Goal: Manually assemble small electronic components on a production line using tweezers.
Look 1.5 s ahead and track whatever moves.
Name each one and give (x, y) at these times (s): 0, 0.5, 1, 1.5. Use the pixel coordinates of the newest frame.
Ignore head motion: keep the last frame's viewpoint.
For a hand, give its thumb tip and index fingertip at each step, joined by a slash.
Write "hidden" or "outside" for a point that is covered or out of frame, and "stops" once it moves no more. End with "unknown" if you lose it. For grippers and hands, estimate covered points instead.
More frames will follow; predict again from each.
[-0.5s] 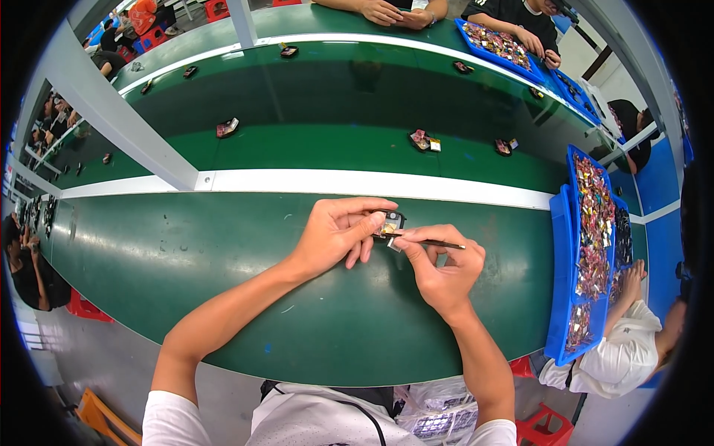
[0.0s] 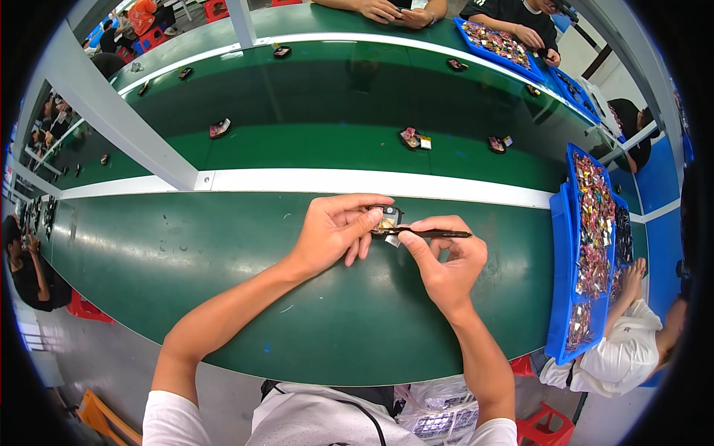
small black electronic module: (386, 220) (384, 221) (382, 220) (340, 156)
black tweezers: (431, 233) (421, 245) (411, 251) (420, 237)
left hand: (378, 213)/(389, 204) (376, 211)/(388, 204) (379, 218)/(386, 206) (332, 146)/(334, 143)
right hand: (407, 231)/(413, 234) (396, 239)/(402, 237) (393, 241)/(394, 245) (402, 232)/(411, 231)

